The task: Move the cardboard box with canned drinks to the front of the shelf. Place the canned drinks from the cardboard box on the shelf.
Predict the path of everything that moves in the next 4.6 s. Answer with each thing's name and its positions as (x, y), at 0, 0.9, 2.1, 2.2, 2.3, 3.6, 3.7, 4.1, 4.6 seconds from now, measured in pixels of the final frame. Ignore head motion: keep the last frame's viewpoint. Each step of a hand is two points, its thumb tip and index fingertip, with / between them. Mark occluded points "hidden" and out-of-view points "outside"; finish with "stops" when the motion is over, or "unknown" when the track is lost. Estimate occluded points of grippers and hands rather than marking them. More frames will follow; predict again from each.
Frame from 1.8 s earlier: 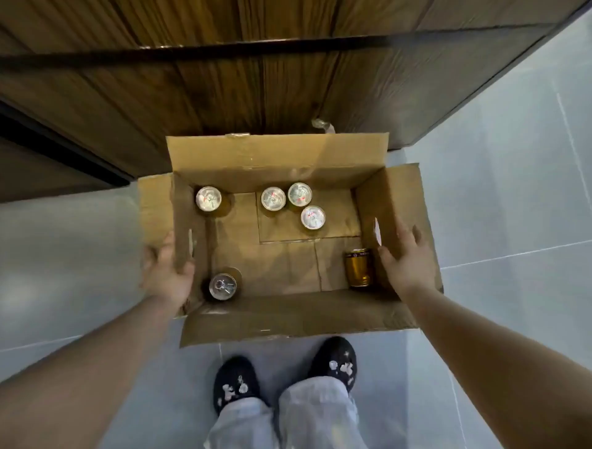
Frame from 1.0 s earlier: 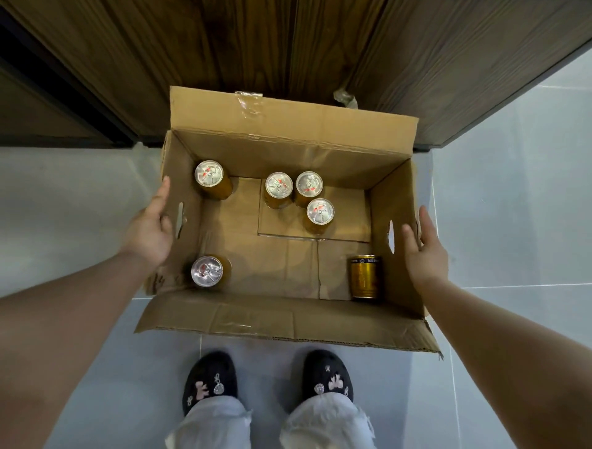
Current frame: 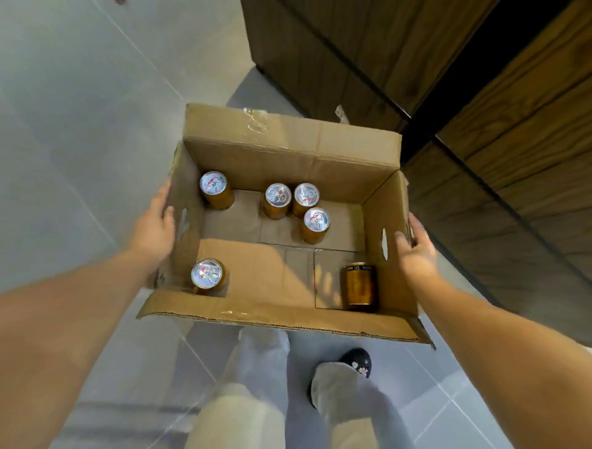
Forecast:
open cardboard box: (287, 231) outside outside outside outside outside outside outside outside
gold Red Bull can: (277, 201) (277, 201) (277, 201) (277, 201) (277, 201) (277, 201) (277, 201) (277, 201) outside
left hand: (170, 208)/(167, 182) outside outside outside outside outside outside outside outside
right hand: (399, 231)/(411, 213) outside outside outside outside outside outside outside outside

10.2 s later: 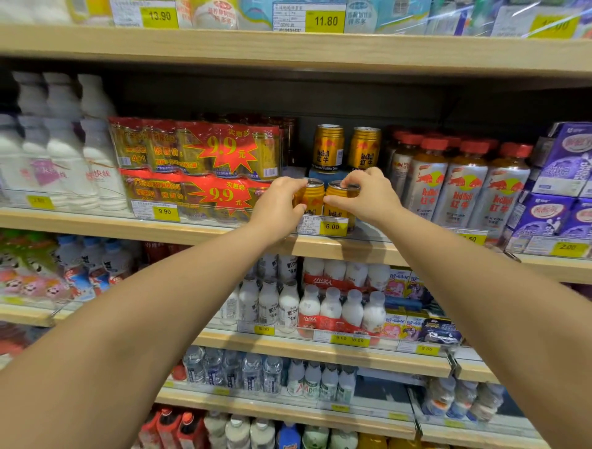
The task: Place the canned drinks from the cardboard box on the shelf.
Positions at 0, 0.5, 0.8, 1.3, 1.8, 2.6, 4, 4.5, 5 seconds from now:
gold Red Bull can: hidden hidden outside outside outside outside (351, 194) (340, 160) (320, 155)
gold Red Bull can: outside outside outside outside outside outside (416, 212) (389, 199) (384, 208)
left hand: (305, 204)/(305, 177) (296, 217)/(304, 195) (281, 351)/(283, 341) outside outside outside (358, 192)/(348, 158) (344, 159)/(328, 127) (334, 144)/(325, 120)
right hand: (326, 197)/(340, 185) (338, 208)/(339, 200) (304, 353)/(306, 347) outside outside outside (406, 203)/(424, 176) (373, 190)/(384, 176) (361, 184)/(369, 176)

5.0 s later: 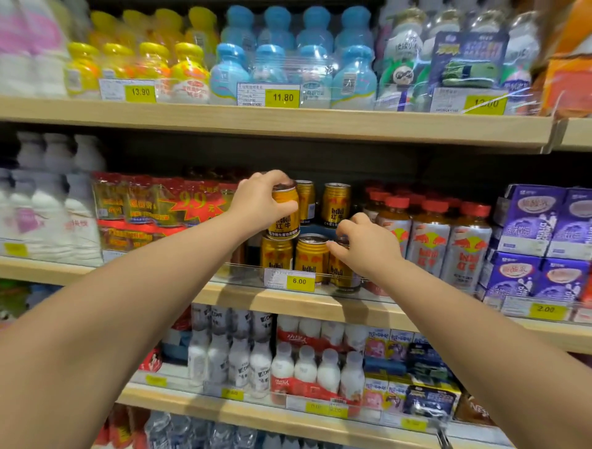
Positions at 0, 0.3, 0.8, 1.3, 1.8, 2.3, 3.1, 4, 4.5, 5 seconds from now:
gold Red Bull can: outside outside outside outside outside outside outside (267, 291) (319, 208) (313, 214)
gold Red Bull can: outside outside outside outside outside outside outside (321, 337) (375, 222) (358, 213)
left hand: (297, 201)/(291, 179) (294, 204)/(290, 184) (260, 275)/(262, 257) outside outside outside outside (271, 268)/(259, 274) (338, 197)/(307, 177) (344, 202)/(307, 191)
right hand: (326, 240)/(337, 231) (312, 232)/(315, 221) (286, 272)/(286, 265) outside outside outside outside (296, 319)/(327, 314) (361, 217)/(391, 193) (349, 199)/(377, 182)

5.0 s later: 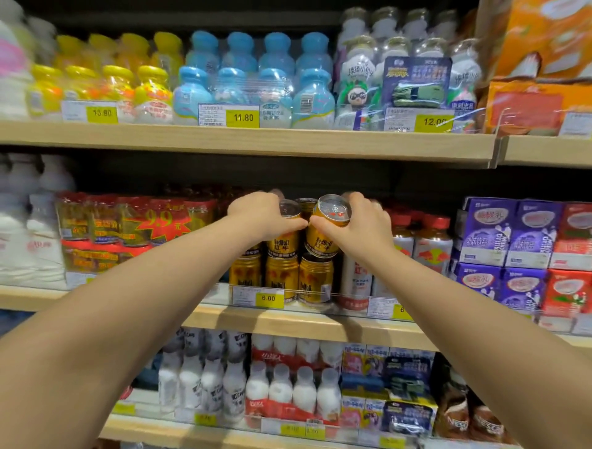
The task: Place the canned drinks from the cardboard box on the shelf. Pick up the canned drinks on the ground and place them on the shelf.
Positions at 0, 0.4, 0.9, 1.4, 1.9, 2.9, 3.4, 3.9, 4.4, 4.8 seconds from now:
left hand: (309, 218)/(274, 207) (294, 213)/(288, 199) (293, 207)/(300, 207) (282, 232)/(280, 201) (283, 265)/(275, 224) (310, 321)/(315, 311) outside outside outside outside
right hand: (312, 214)/(341, 197) (308, 210)/(332, 206) (308, 211)/(330, 207) (301, 223)/(326, 197) (308, 225)/(323, 203) (332, 319)/(336, 316) outside unknown

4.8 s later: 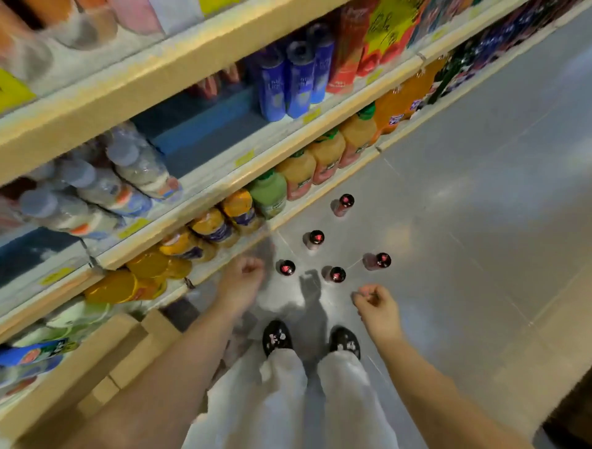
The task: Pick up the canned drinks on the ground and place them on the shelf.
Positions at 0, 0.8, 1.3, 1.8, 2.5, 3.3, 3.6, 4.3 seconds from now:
slim red can with black lid: (286, 268) (286, 268) (282, 270) (279, 270) (243, 203) (137, 86) (142, 89) (143, 91)
slim red can with black lid: (314, 240) (317, 238) (318, 235) (301, 225) (285, 139) (219, 89) (199, 80) (170, 62)
left hand: (260, 268)/(264, 264) (295, 278)/(273, 264) (293, 267)/(278, 259) (282, 257)/(269, 247) (260, 195)/(230, 177) (158, 88)/(109, 84) (167, 105)/(110, 91) (171, 113)/(113, 104)
right hand: (353, 297)/(359, 295) (307, 250)/(326, 240) (305, 244)/(318, 237) (293, 235)/(301, 228) (270, 168)/(284, 153) (206, 123)/(218, 101) (195, 112)/(214, 81) (167, 87)/(185, 54)

